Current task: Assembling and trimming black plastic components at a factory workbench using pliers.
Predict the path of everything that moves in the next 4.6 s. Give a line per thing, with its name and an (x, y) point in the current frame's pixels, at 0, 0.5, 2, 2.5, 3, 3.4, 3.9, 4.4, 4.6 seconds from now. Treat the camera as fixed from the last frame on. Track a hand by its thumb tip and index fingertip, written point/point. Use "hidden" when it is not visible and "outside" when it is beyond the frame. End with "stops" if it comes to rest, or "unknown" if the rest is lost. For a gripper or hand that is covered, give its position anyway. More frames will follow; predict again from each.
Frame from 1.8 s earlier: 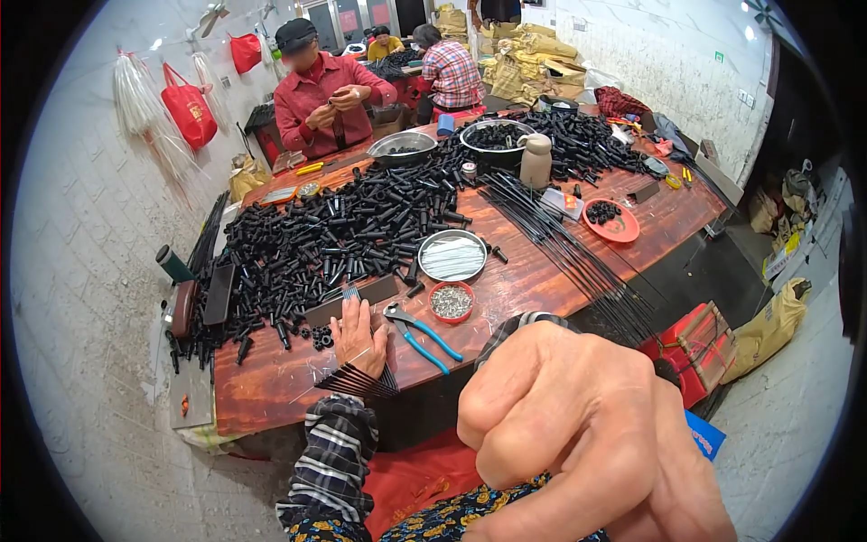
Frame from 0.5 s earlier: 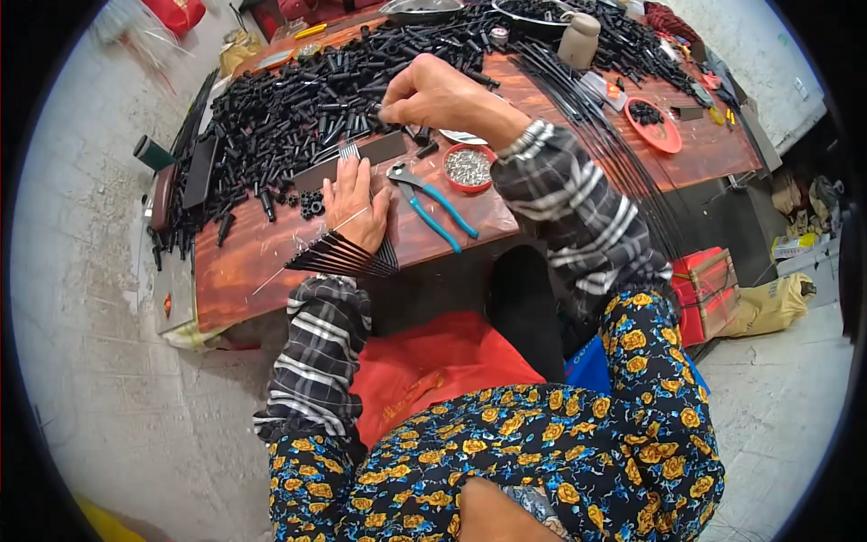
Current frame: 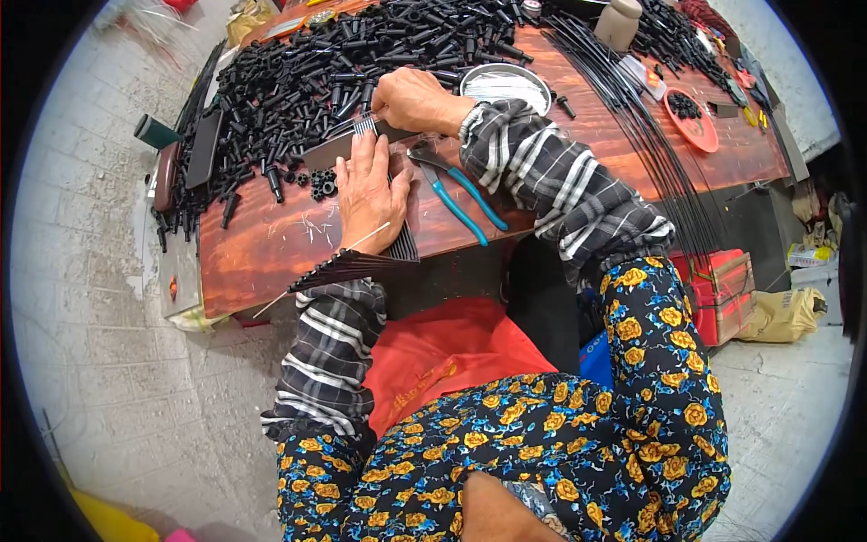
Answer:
bundle of black umbrella ribs: (379, 248) (384, 247) (375, 110) (402, 241) (377, 270) (356, 224) (414, 226) (487, 242) (477, 246)
left hand: (404, 174)/(381, 139) (404, 175)/(381, 139) (373, 114)/(387, 100) (282, 197)/(465, 209) (364, 209)/(392, 208) (279, 203)/(299, 197) (358, 221)/(385, 203) (358, 288)/(357, 264) (430, 310)/(434, 278)
right hand: (386, 113)/(378, 112) (389, 110)/(387, 108) (333, 181)/(350, 163) (202, 11)/(213, 43) (352, 73)/(387, 98) (390, 302)/(374, 249) (449, 192)/(426, 196) (590, 57)/(557, 100) (507, 140)/(491, 152)

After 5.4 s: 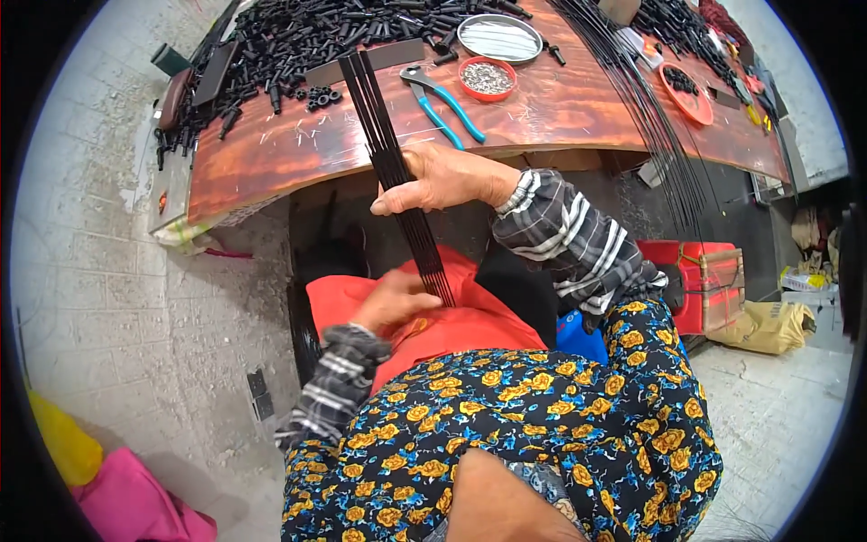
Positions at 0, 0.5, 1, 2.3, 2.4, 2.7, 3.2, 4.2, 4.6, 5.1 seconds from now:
bundle of black umbrella ribs: (396, 183) (379, 171) (432, 311) (436, 306) (435, 306) (436, 305) (439, 304) (434, 302) (431, 296) (429, 289)
left hand: (437, 303)/(441, 291) (337, 48)/(370, 26) (244, 409)/(310, 343) (358, 188)/(373, 178) (354, 188)/(368, 179) (361, 185)/(371, 177) (371, 187)/(376, 182) (319, 170)/(328, 163) (263, 105)/(275, 86) (272, 104)/(283, 89)
right hand: (380, 215)/(390, 203) (385, 239)/(371, 221) (375, 240)/(381, 256) (389, 220)/(388, 241) (388, 218)/(388, 241) (390, 215)/(388, 239) (389, 216)/(387, 237) (396, 216)/(392, 237) (402, 208)/(397, 230) (400, 204)/(395, 228)

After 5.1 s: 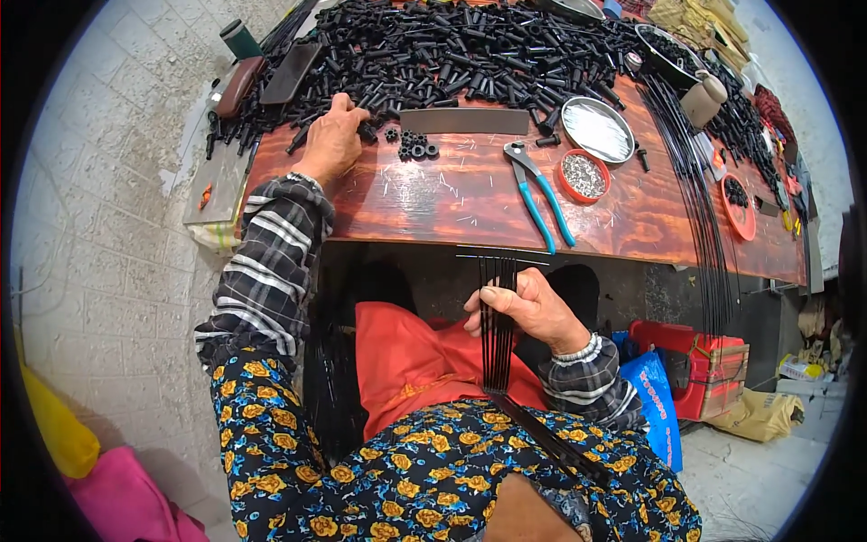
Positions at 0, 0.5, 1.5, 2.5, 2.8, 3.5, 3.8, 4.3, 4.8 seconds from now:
short black plastic umbrella notch: hidden hidden (370, 118) (459, 233) stops
black plastic umbrella runner tube: hidden hidden (357, 116) (423, 229) (422, 226) (425, 233) (415, 233) (421, 238) (418, 246)
left hand: (352, 130)/(366, 116) (343, 137)/(348, 122) (375, 128)/(364, 114) (452, 236)/(454, 209) (451, 236)/(454, 208) (457, 242)/(456, 218) (448, 240)/(449, 215) (458, 242)/(462, 226) (458, 240)/(456, 223)
right hand: (485, 291)/(472, 309) (488, 297)/(475, 317) (488, 300)/(476, 316) (484, 298)/(471, 316) (486, 295)/(474, 315) (485, 293)/(476, 313) (483, 289)/(476, 308) (473, 290)/(468, 304) (485, 277)/(491, 286)

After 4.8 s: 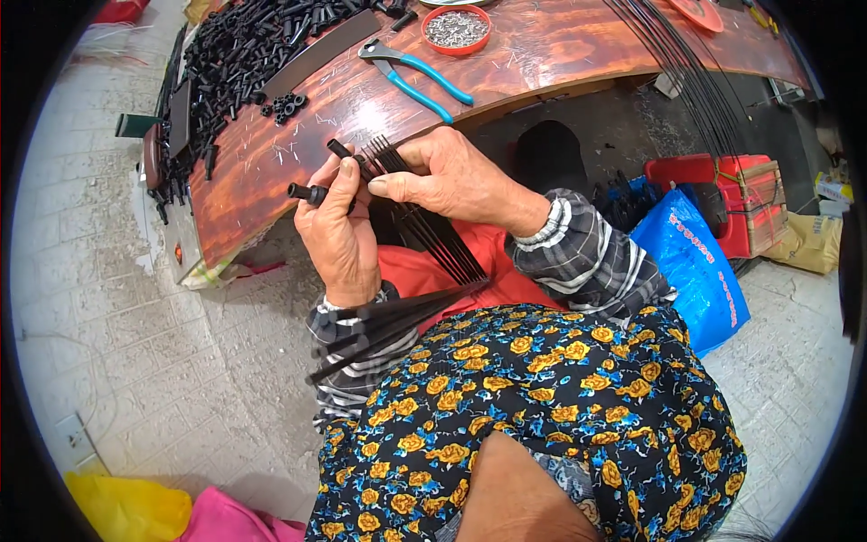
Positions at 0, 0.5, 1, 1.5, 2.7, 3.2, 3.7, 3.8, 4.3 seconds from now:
short black plastic umbrella notch: (343, 153) (343, 157) (340, 161) (340, 168) (333, 173) (339, 169) (337, 171) (336, 170) (330, 178)
black plastic umbrella runner tube: (309, 194) (307, 200) (306, 206) (309, 210) (302, 223) (305, 218) (305, 222) (306, 222) (300, 226)
left hand: (341, 166)/(337, 151) (337, 174)/(338, 153) (333, 178)/(335, 158) (332, 187)/(336, 167) (322, 196)/(322, 167) (327, 191)/(321, 160) (327, 193)/(322, 165) (326, 195)/(321, 166) (322, 202)/(316, 165)
right hand: (378, 187)/(400, 191) (377, 193)/(391, 202) (372, 188)/(402, 202) (369, 191)/(405, 208) (365, 200)/(387, 212) (369, 194)/(409, 213) (367, 197)/(403, 208) stops

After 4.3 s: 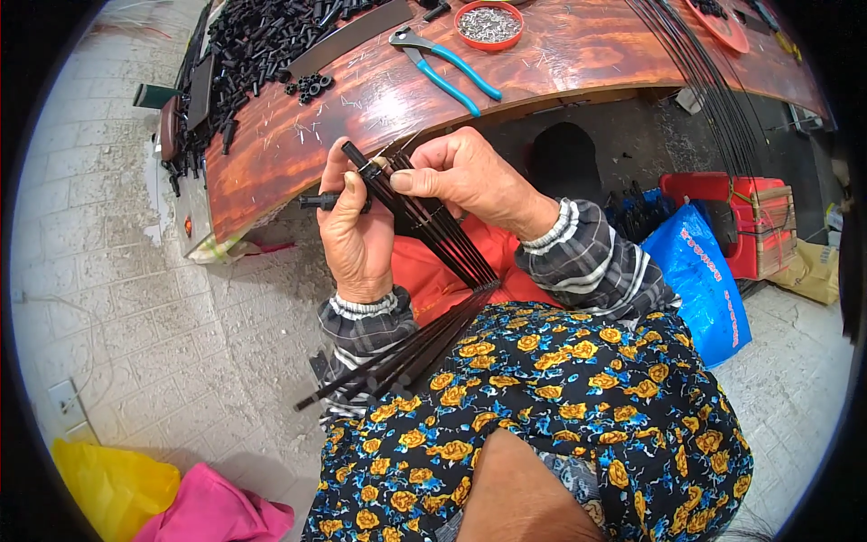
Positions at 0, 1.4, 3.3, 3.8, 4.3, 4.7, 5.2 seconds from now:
bundle of black umbrella ribs: (480, 278) (470, 276) (466, 276) (466, 276) (466, 270) stops
short black plastic umbrella notch: (358, 157) (386, 138) (388, 149) hidden hidden hidden hidden
black plastic umbrella runner tube: (322, 202) (338, 188) (351, 114) (362, 114) stops
left hand: (348, 180)/(344, 144) (366, 173)/(364, 137) (355, 122)/(363, 82) (366, 128)/(371, 81) (369, 124)/(355, 67) (372, 126)/(356, 69) (379, 142)/(351, 72)
right hand: (398, 180)/(424, 197) (407, 174)/(387, 151) (402, 169)/(401, 174) (406, 164)/(404, 169) (404, 158)/(399, 161) stops

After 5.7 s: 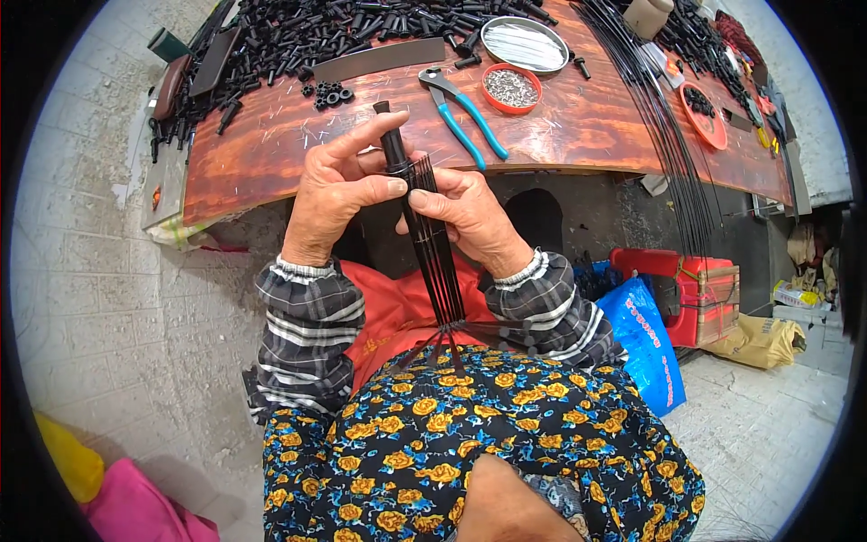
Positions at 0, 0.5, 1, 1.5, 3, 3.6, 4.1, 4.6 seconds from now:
bundle of black umbrella ribs: (448, 306) (450, 306) (451, 305) (460, 300) (403, 236) (408, 236) (412, 232) (416, 237)
black plastic umbrella runner tube: (393, 141) (398, 142) (398, 141) (386, 147) (369, 131) (372, 126) (373, 124) (379, 124)
left hand: (398, 189)/(397, 117) (406, 186)/(407, 116) (402, 187)/(408, 117) (387, 207)/(376, 133) (386, 164)/(382, 154) (388, 153)/(379, 141) (376, 149)/(373, 138) (381, 152)/(384, 141)
right hand: (413, 196)/(400, 195) (418, 196)/(402, 192) (422, 194)/(402, 184) (412, 208)/(392, 193) (381, 192)/(370, 154) (393, 195)/(410, 199) (401, 184)/(424, 204) (397, 186)/(423, 209)

